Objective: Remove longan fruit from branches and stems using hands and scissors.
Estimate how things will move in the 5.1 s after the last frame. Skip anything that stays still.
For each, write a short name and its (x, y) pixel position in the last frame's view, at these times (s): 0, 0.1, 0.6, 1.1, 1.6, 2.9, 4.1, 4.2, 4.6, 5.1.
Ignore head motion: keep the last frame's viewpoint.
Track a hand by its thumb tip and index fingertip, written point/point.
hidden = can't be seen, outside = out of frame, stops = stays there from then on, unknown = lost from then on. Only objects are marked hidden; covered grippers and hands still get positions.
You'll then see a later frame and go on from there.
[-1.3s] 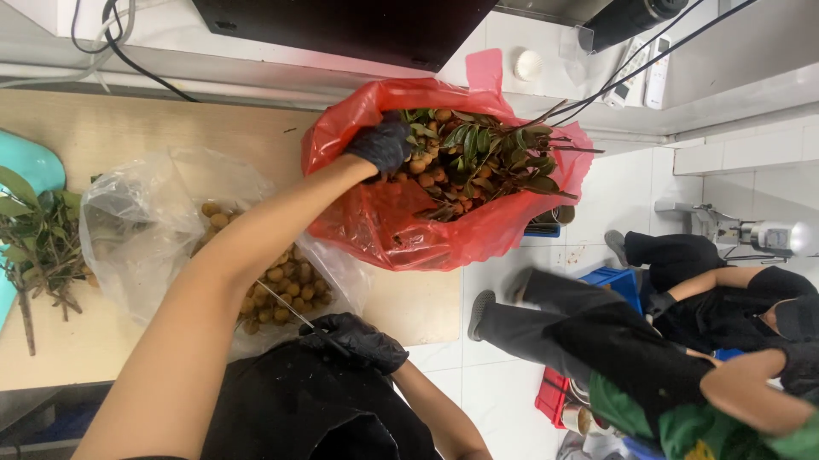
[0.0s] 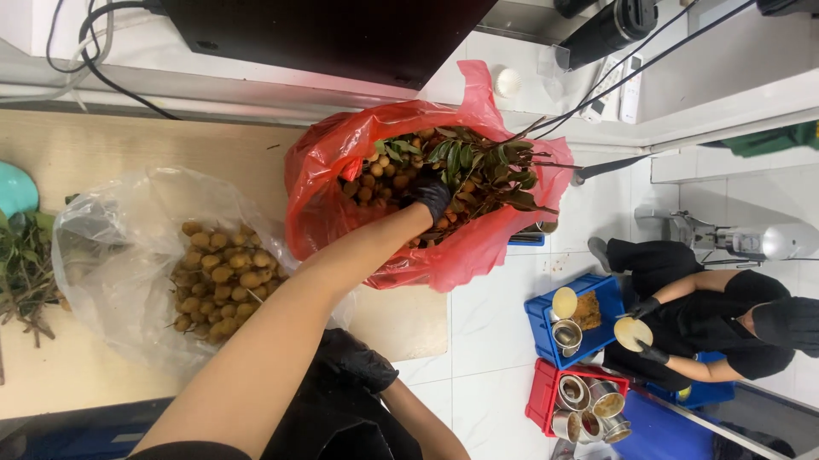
metal scissors: hidden hidden (296, 345) (302, 348) (285, 335) (280, 338) (277, 333) (278, 328) (358, 310) (472, 239)
leafy longan branch: hidden hidden hidden (471, 188) (462, 188) (403, 185) (467, 148) (435, 160) (549, 54) (315, 199)
left hand: (434, 199)/(433, 197) (432, 192)/(432, 191) (428, 153)/(448, 130) (465, 208)/(474, 203) (421, 219)/(434, 221) (399, 102)/(403, 97) (412, 1)/(422, 27) (431, 51)/(430, 63) (354, 17)/outside (243, 98)/(250, 87)
right hand: (311, 353)/(306, 348) (309, 353)/(303, 344) (302, 363)/(289, 348) (299, 357)/(289, 350) (290, 356)/(284, 350) (292, 357)/(281, 354) (287, 364)/(276, 355) (287, 361)/(277, 351) (368, 348)/(344, 328) (441, 269)/(444, 248)

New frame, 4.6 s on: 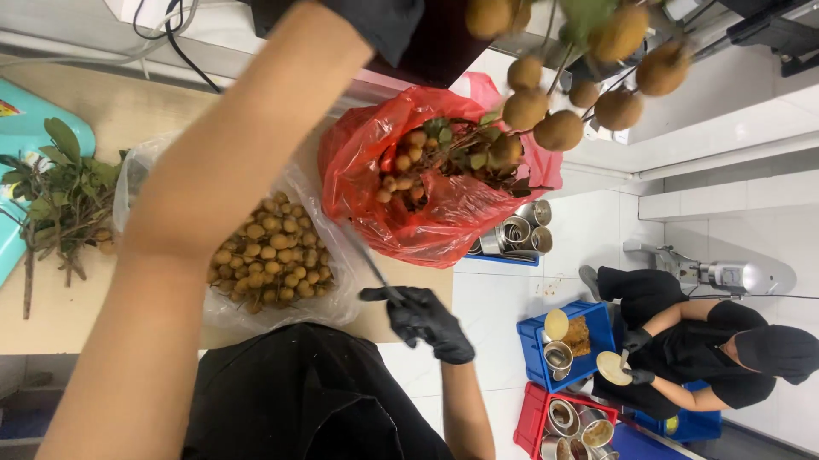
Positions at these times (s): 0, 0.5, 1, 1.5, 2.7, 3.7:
metal scissors: (383, 280) (489, 227) (393, 229) (478, 215) (525, 268) (521, 254)
leafy longan branch: (576, 57) (379, 150) (351, 256) (416, 283) (456, 314) (452, 308)
left hand: (417, 15)/(424, 0) (340, 55)/(345, 49) (355, 236)/(356, 228) (258, 193)/(307, 197) (417, 199)/(408, 190) (430, 213)/(429, 166)
right hand: (392, 313)/(367, 297) (459, 253)/(462, 235) (357, 259)/(375, 213) (428, 264)/(437, 241) (477, 300)/(491, 267) (465, 296)/(476, 263)

